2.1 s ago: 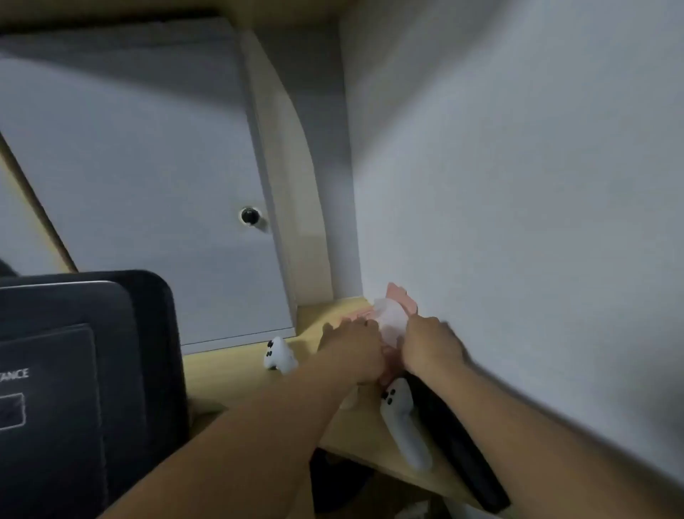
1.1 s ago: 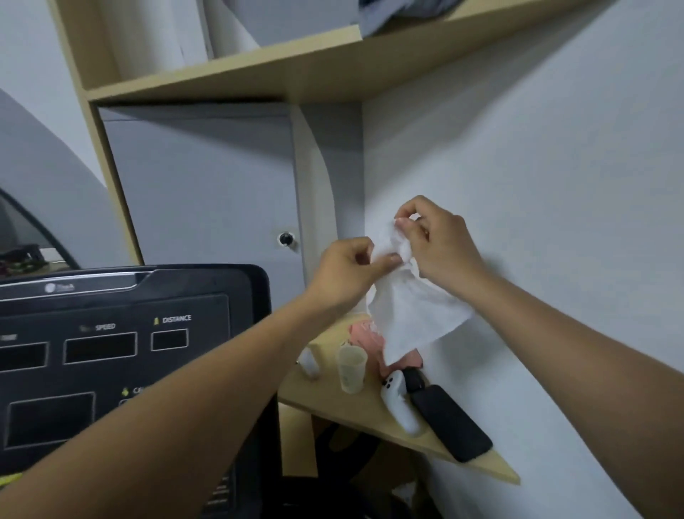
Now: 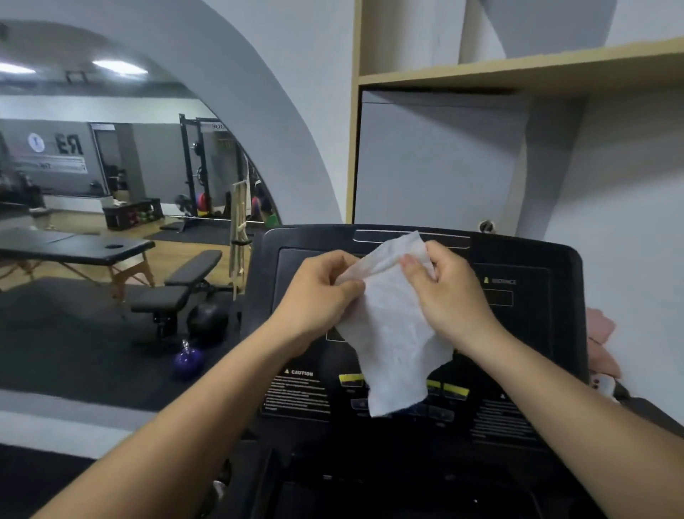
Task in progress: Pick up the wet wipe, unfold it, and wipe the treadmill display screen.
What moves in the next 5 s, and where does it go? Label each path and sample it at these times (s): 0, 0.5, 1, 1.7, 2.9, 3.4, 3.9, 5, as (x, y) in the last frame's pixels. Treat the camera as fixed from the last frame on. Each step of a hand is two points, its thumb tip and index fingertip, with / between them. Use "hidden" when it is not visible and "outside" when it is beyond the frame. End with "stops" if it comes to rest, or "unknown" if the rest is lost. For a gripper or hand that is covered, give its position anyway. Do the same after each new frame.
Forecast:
white wet wipe: (391, 324) (340, 297) (343, 298) (342, 300) (336, 299) (332, 305) (316, 323) (296, 306)
left hand: (361, 281)/(368, 278) (309, 230)/(306, 227) (313, 251)/(318, 246) (315, 292)/(317, 255) (317, 289)/(313, 245) (333, 302)/(318, 260) (301, 328)/(295, 284) (287, 322)/(278, 277)
right hand: (403, 257)/(422, 280) (370, 255)/(393, 274) (341, 303)/(331, 273) (318, 296)/(327, 246) (325, 303)/(328, 250) (324, 316)/(318, 256) (305, 341)/(314, 283) (288, 343)/(296, 279)

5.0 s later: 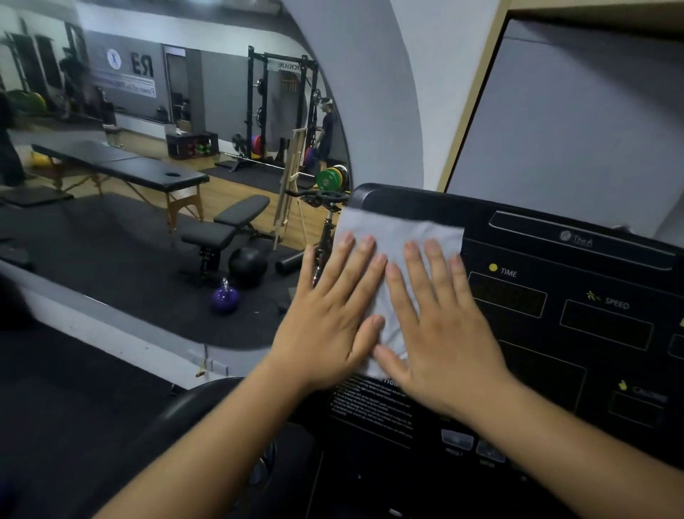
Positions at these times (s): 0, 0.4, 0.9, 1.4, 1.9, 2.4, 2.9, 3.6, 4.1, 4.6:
white wet wipe: (391, 294) (391, 254) (374, 319) (359, 383) (420, 274) (472, 296) (506, 362) (560, 342) (572, 417) (590, 408)
left hand: (376, 312)/(373, 252) (378, 254)/(376, 200) (361, 332)/(359, 273) (339, 405)/(344, 346) (405, 292)/(407, 232) (459, 319)/(461, 253) (499, 388)/(500, 311) (549, 378)/(552, 290) (548, 472)/(560, 370) (575, 469)/(582, 358)
right hand: (373, 339)/(396, 260) (373, 282)/(399, 209) (362, 355)/(384, 277) (344, 430)/(366, 348) (401, 318)/(431, 244) (456, 341)/(487, 255) (494, 408)/(521, 319) (545, 392)/(578, 298) (564, 473)/(584, 370) (576, 475)/(605, 369)

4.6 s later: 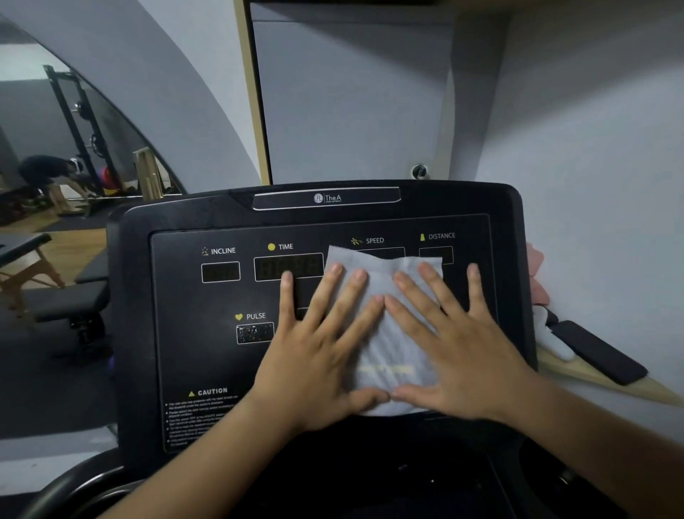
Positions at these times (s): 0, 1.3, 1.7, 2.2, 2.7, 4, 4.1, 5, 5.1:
white wet wipe: (387, 332) (402, 260) (403, 266) (405, 269) (417, 247) (495, 290) (490, 356) (481, 287) (481, 303)
left hand: (385, 386)/(371, 294) (408, 305)/(393, 226) (402, 310)/(393, 233) (409, 311)/(395, 237) (421, 286)/(405, 213) (497, 317)/(509, 258) (484, 388)/(496, 323) (408, 374)/(402, 301) (408, 377)/(400, 306)
right hand: (392, 389)/(391, 295) (407, 305)/(412, 219) (406, 317)/(412, 234) (413, 313)/(416, 232) (425, 299)/(431, 217) (475, 339)/(518, 275) (471, 398)/(510, 336) (442, 285)/(461, 229) (438, 307)/(457, 249)

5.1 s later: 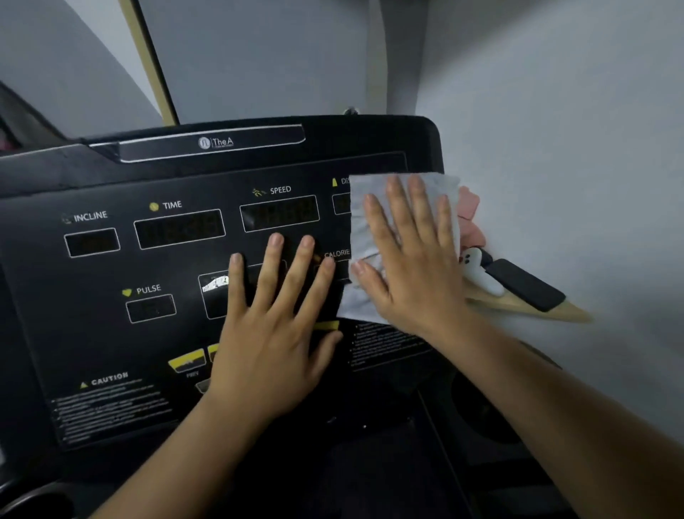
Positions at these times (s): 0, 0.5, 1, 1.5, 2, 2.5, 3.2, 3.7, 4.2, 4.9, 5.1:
white wet wipe: (401, 248) (390, 208) (365, 206) (315, 223) (241, 253) (59, 250) (165, 247) (176, 264) (151, 248) (157, 321) (165, 364)
left hand: (333, 332)/(319, 261) (329, 331)/(314, 264) (191, 310)/(159, 248) (193, 310)/(162, 246) (153, 314)/(131, 253) outside (139, 326)/(124, 262) (151, 306)/(126, 283) (153, 261)/(124, 193) (149, 341)/(109, 269) (159, 384)/(122, 314)
right hand: (359, 257)/(375, 193) (343, 218)/(357, 153) (306, 227)/(328, 155) (255, 248)/(271, 170) (201, 275)/(202, 200) (7, 288)/outside (139, 268)/(145, 180) (202, 285)/(182, 241) (162, 258)/(149, 201) (175, 337)/(151, 272) (186, 381)/(161, 315)

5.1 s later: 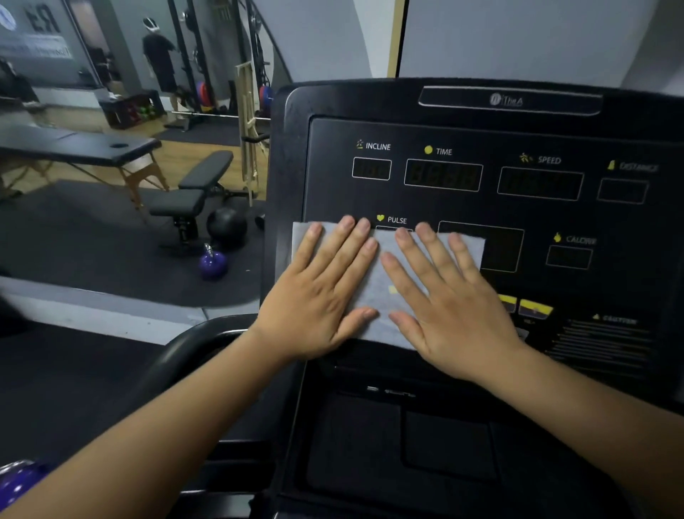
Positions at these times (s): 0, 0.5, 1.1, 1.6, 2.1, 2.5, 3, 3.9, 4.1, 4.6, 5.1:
white wet wipe: (383, 287) (389, 195) (418, 302) (478, 208) (507, 219) (496, 299) (508, 291) (568, 275) (606, 207) (586, 327) (603, 360)
left hand: (372, 301)/(365, 234) (381, 206)/(373, 125) (417, 334)/(425, 268) (476, 241)/(469, 163) (504, 260)/(504, 178) (489, 342)/(487, 270) (525, 357)/(513, 279) (557, 315)/(569, 242) (594, 255)/(601, 173) (583, 368)/(590, 295) (610, 432)/(608, 357)
right hand: (392, 308)/(392, 245) (394, 219)/(397, 149) (427, 330)/(435, 272) (482, 232)/(498, 160) (521, 252)/(529, 178) (507, 330)/(505, 268) (512, 347)/(524, 278) (556, 340)/(578, 264) (600, 257)/(612, 185) (588, 343)/(618, 286) (595, 397)/(626, 337)

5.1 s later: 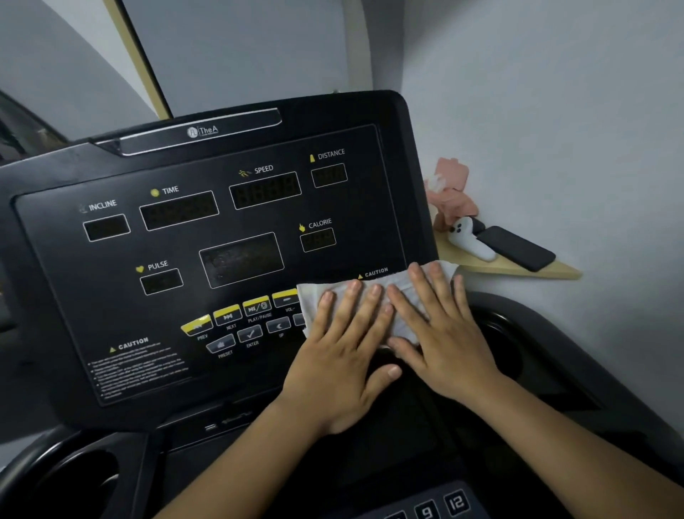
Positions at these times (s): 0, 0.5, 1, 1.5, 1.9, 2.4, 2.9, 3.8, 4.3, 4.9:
white wet wipe: (382, 307) (292, 350) (108, 423) (108, 430) (281, 358) (393, 317) (364, 251) (354, 220) (338, 174) (291, 152)
left hand: (395, 362)/(383, 303) (295, 406)/(297, 352) (141, 451)/(140, 394) (135, 463)/(136, 407) (303, 410)/(302, 353) (394, 364)/(385, 305) (367, 277)/(351, 230) (350, 253)/(331, 194) (346, 178)/(326, 128) (293, 154)/(278, 98)
right hand: (390, 337)/(391, 282) (337, 360)/(337, 353) (133, 488)/(128, 411) (146, 454)/(156, 434) (316, 377)/(321, 371) (426, 302)/(421, 283) (372, 232)/(396, 187) (356, 228)/(380, 167) (344, 155)/(357, 96) (292, 129)/(295, 71)

